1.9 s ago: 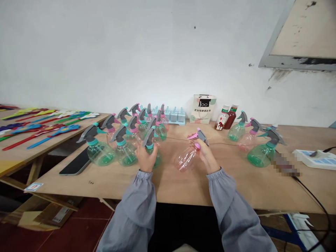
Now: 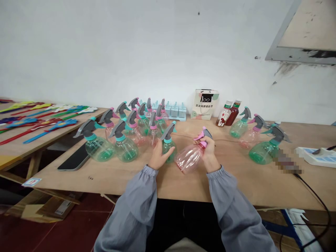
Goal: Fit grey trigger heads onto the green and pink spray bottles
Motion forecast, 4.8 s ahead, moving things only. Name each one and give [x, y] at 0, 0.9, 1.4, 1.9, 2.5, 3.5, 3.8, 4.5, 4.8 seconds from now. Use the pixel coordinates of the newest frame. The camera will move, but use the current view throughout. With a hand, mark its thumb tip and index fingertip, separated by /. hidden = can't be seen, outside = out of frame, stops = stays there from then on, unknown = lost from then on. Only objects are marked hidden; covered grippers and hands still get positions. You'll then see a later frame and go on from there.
pink spray bottle with pink collar: [192, 153] [221, 141] [224, 133] [225, 125] stops
green spray bottle with teal collar: [169, 146] [169, 147] [170, 146] [171, 146] [182, 146] [192, 151] stops
pink spray bottle with pink collar: [154, 132] [154, 132] [154, 132] [154, 132] [154, 132] [171, 136] stops
left hand: [173, 147]/[168, 136] [175, 148]/[169, 136] [176, 149]/[169, 136] [177, 150]/[171, 137] [184, 155]/[178, 138] [177, 140]/[170, 133] stops
right hand: [201, 139]/[201, 136] [220, 133]/[222, 132] [217, 136]/[229, 135] [218, 129]/[231, 127] [184, 143]/[191, 127] [193, 133]/[189, 129] [197, 135]/[194, 132] [199, 136]/[197, 132] [201, 136]/[199, 133]

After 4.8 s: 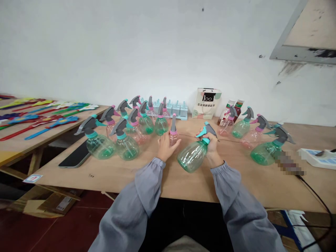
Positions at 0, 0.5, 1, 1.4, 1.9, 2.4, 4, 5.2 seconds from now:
green spray bottle with teal collar: [194, 152] [195, 151] [233, 143] [232, 143] [239, 137] [238, 134] stops
pink spray bottle with pink collar: [173, 135] [173, 135] [173, 135] [173, 136] [173, 137] [176, 138] [196, 150] [194, 155]
green spray bottle with pink collar: [161, 123] [161, 123] [161, 123] [161, 123] [161, 123] [161, 123] [174, 137] [175, 139]
right hand: [203, 136]/[201, 132] [204, 133]/[203, 130] [235, 127]/[236, 130] [228, 145]/[248, 138] [231, 139]/[245, 137] unknown

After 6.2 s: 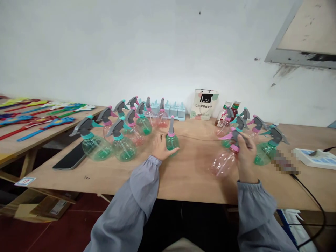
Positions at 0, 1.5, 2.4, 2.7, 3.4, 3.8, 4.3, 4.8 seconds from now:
pink spray bottle with pink collar: [225, 160] [245, 149] stops
green spray bottle with pink collar: [172, 139] [175, 140] [197, 151] [192, 152] [191, 156] [190, 156] [191, 151] [194, 151]
pink spray bottle with pink collar: [162, 117] [162, 117] [162, 114] [168, 128] [170, 140] stops
left hand: [177, 148]/[167, 135] [180, 150]/[173, 135] [168, 114]/[163, 107] [169, 127]/[166, 121] [171, 141]/[170, 135] stops
right hand: [238, 135]/[238, 133] [251, 159]/[264, 152] [194, 138]/[193, 130] [196, 133]/[195, 127] [195, 137]/[193, 134] [196, 137]/[196, 132] [202, 136]/[203, 131] [202, 133]/[201, 132]

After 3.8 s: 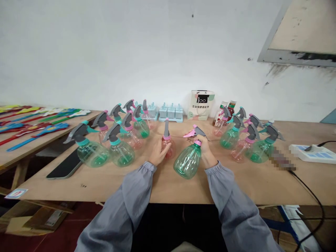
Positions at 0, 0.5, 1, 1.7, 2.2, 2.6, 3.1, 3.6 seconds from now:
green spray bottle with pink collar: [189, 157] [190, 153] [193, 153] [201, 144] [205, 125] stops
pink spray bottle with pink collar: [167, 143] [167, 142] [167, 143] [167, 143] [167, 143] [167, 143] [184, 151] [186, 151]
left hand: [169, 143]/[168, 136] [169, 144]/[167, 135] [169, 144]/[166, 135] [169, 144]/[167, 135] [169, 144]/[167, 136] [169, 145]/[167, 136] [181, 158]/[181, 140] unknown
right hand: [195, 139]/[194, 134] [200, 136]/[201, 131] [199, 134]/[199, 133] [195, 150]/[205, 138] [199, 130]/[213, 129] [200, 128]/[214, 128] [178, 138]/[184, 123] [183, 140]/[185, 127]

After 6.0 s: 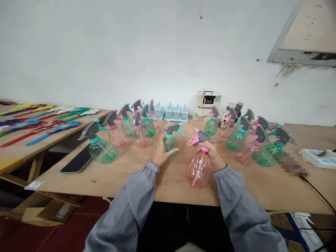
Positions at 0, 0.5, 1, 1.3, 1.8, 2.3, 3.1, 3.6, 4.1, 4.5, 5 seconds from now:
pink spray bottle with pink collar: [199, 165] [218, 143] [219, 136] stops
green spray bottle with teal collar: [170, 142] [170, 142] [170, 142] [170, 143] [177, 146] [192, 149] [195, 151] [194, 156] [192, 159] [192, 156] [189, 156]
pink spray bottle with pink collar: [141, 134] [141, 134] [141, 134] [141, 134] [141, 134] [141, 134] [159, 138] [168, 140] stops
left hand: [177, 148]/[166, 136] [177, 148]/[166, 136] [177, 149]/[166, 136] [177, 149]/[166, 136] [178, 150]/[172, 137] [184, 159]/[182, 141] [166, 143]/[155, 132] [174, 147]/[164, 134] stops
right hand: [197, 140]/[193, 140] [217, 128]/[220, 132] [213, 135]/[224, 131] [213, 132]/[224, 128] [185, 142]/[195, 128] [188, 137]/[194, 125] [201, 133]/[196, 127] [201, 136]/[197, 135] [196, 138]/[191, 135] [197, 137]/[193, 135] [196, 139]/[191, 138]

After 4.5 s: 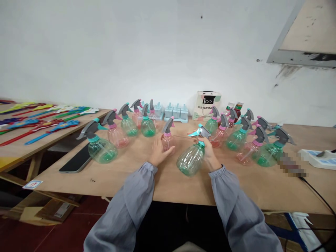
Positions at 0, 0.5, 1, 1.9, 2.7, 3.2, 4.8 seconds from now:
green spray bottle with teal collar: [192, 156] [189, 156] [205, 147] hidden [231, 148] stops
pink spray bottle with pink collar: [167, 139] [167, 139] [168, 139] [167, 140] [184, 147] [190, 150] hidden
green spray bottle with teal collar: [148, 125] [148, 125] [148, 125] [148, 125] [148, 125] [147, 124] [166, 139]
left hand: [173, 146]/[164, 134] [173, 146]/[164, 134] [173, 146]/[164, 134] [173, 146]/[164, 134] [191, 160]/[179, 142] [154, 121]/[139, 113] [171, 141]/[162, 132]
right hand: [197, 137]/[193, 135] [196, 139]/[191, 138] [209, 131]/[210, 133] unknown

